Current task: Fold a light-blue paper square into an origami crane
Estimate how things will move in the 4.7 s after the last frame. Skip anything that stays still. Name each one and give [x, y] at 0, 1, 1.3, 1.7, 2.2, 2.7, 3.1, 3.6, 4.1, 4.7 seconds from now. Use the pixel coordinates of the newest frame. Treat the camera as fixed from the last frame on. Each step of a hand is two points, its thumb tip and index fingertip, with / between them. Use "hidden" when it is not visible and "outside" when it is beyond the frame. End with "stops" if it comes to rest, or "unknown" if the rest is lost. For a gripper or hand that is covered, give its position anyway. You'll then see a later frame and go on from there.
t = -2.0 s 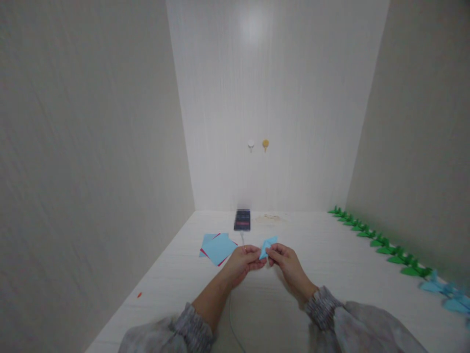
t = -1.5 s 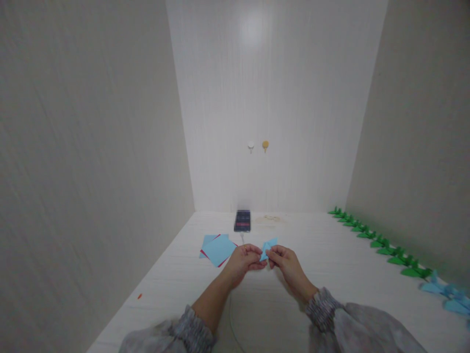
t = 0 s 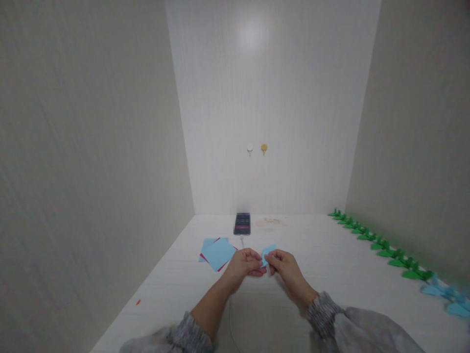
light-blue folded origami paper: [267, 254] [266, 253] [265, 253] [263, 257] [264, 261] stops
left hand: [263, 264]/[260, 259] [263, 261]/[260, 258] [264, 264]/[257, 257] [265, 264]/[256, 252] [264, 262]/[258, 252] [261, 259]/[258, 251] [262, 260]/[258, 257] [261, 262]/[259, 257] [261, 258]/[258, 257] [263, 261]/[249, 249]
right hand: [266, 255]/[268, 263] [267, 253]/[268, 258] [266, 255]/[271, 254] [265, 258]/[272, 251] [264, 257]/[268, 251] [264, 260]/[265, 254] [263, 261]/[264, 258] [266, 260]/[265, 262] [268, 260]/[265, 262] [263, 261]/[269, 251]

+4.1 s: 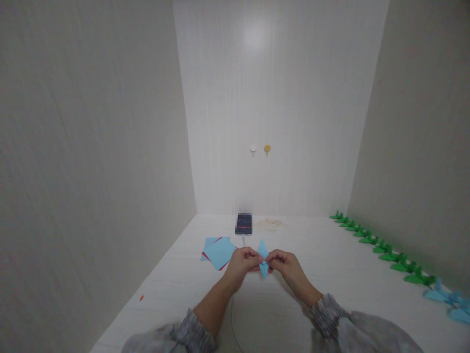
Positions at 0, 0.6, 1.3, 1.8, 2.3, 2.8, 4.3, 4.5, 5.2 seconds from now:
light-blue folded origami paper: [264, 260] [262, 262] [263, 266] [260, 272] [259, 274] [264, 266] [261, 268] [262, 266] [259, 260]
left hand: [263, 258]/[259, 257] [264, 261]/[251, 249] [263, 261]/[253, 251] [266, 262]/[254, 249] [256, 250]/[249, 244] [263, 260]/[256, 249] [259, 257]/[260, 255] [259, 258]/[259, 254] [255, 264]/[258, 250]
right hand: [270, 261]/[267, 262] [265, 261]/[271, 251] [265, 264]/[271, 251] [264, 269]/[269, 253] [262, 273]/[265, 256] [267, 263]/[272, 250] [263, 265]/[269, 267] [264, 263]/[265, 265] [265, 271]/[260, 262]

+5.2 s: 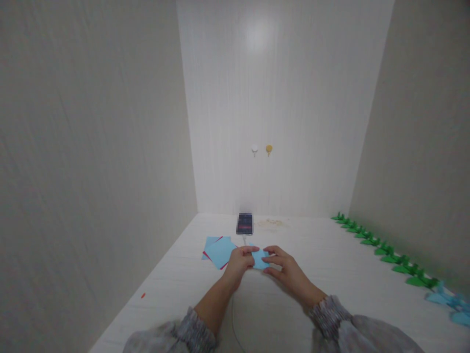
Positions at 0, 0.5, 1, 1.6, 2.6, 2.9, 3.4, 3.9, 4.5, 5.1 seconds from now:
light-blue folded origami paper: [260, 260] [261, 259] [261, 258] [261, 257] [259, 270] [259, 272] [261, 272] [262, 271] stops
left hand: [256, 263]/[259, 250] [258, 260]/[260, 250] [263, 259]/[259, 248] [262, 261]/[260, 247] [258, 251]/[265, 265] [262, 257]/[266, 270] [265, 260]/[266, 274] [264, 259]/[268, 271] [267, 275]/[271, 267] [272, 290]/[275, 272]
right hand: [266, 270]/[260, 261] [266, 267]/[261, 263] [266, 265]/[260, 262] [267, 262]/[262, 260] [265, 276]/[263, 283] [264, 278]/[262, 285] [264, 278]/[266, 283] [264, 272]/[270, 279] [269, 267]/[270, 270] [267, 268]/[263, 264]

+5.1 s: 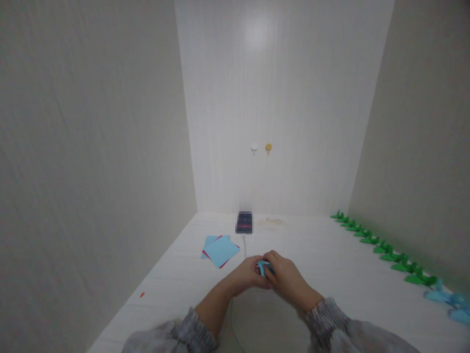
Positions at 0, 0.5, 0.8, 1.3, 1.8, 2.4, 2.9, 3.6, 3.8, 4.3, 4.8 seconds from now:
left hand: [272, 290]/[275, 272] [272, 278]/[275, 273] [268, 278]/[274, 274] [269, 279]/[274, 277] [270, 279]/[275, 272] [268, 263]/[276, 265] [269, 265]/[274, 264] [267, 264]/[269, 260] [267, 262]/[267, 260] stops
right hand: [268, 268]/[263, 264] [269, 268]/[266, 268] [270, 266]/[265, 266] [270, 264]/[264, 272] [274, 266]/[262, 258] [272, 262]/[266, 264] [273, 261]/[266, 260] [271, 261]/[270, 264] [270, 258]/[266, 259] [271, 254]/[268, 261] [271, 254]/[266, 255]

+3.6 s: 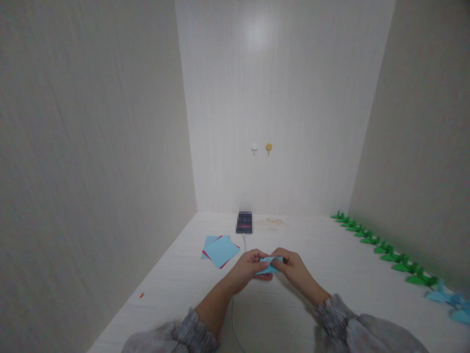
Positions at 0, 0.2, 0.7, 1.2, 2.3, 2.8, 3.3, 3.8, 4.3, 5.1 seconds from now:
right hand: [272, 260]/[271, 264] [271, 258]/[267, 258] [272, 253]/[269, 260] [273, 253]/[267, 254] [276, 251]/[272, 252] [276, 252]/[274, 256] [277, 250]/[273, 253] [273, 253]/[271, 257] stops

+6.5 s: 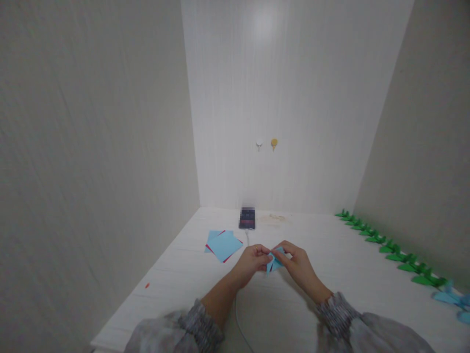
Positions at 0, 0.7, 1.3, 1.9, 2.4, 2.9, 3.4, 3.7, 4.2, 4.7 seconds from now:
light-blue folded origami paper: [275, 260] [275, 267] [270, 258] [271, 259] [267, 252] [267, 255] [268, 255] [269, 256] [269, 258] [270, 263]
left hand: [273, 257]/[271, 255] [274, 263]/[269, 259] [271, 255]/[268, 250] [272, 254]/[269, 255] [270, 248]/[268, 249] [270, 253]/[267, 249] [272, 255]/[276, 250] [273, 255]/[275, 252] [273, 258]/[273, 258] [276, 264]/[273, 263]
right hand: [275, 250]/[274, 256] [272, 255]/[269, 259] [275, 252]/[271, 256] [277, 255]/[275, 253] [274, 250]/[272, 244] [271, 253]/[268, 251] [271, 255]/[273, 252] [271, 253]/[273, 254] [272, 254]/[270, 253] [273, 252]/[273, 257]

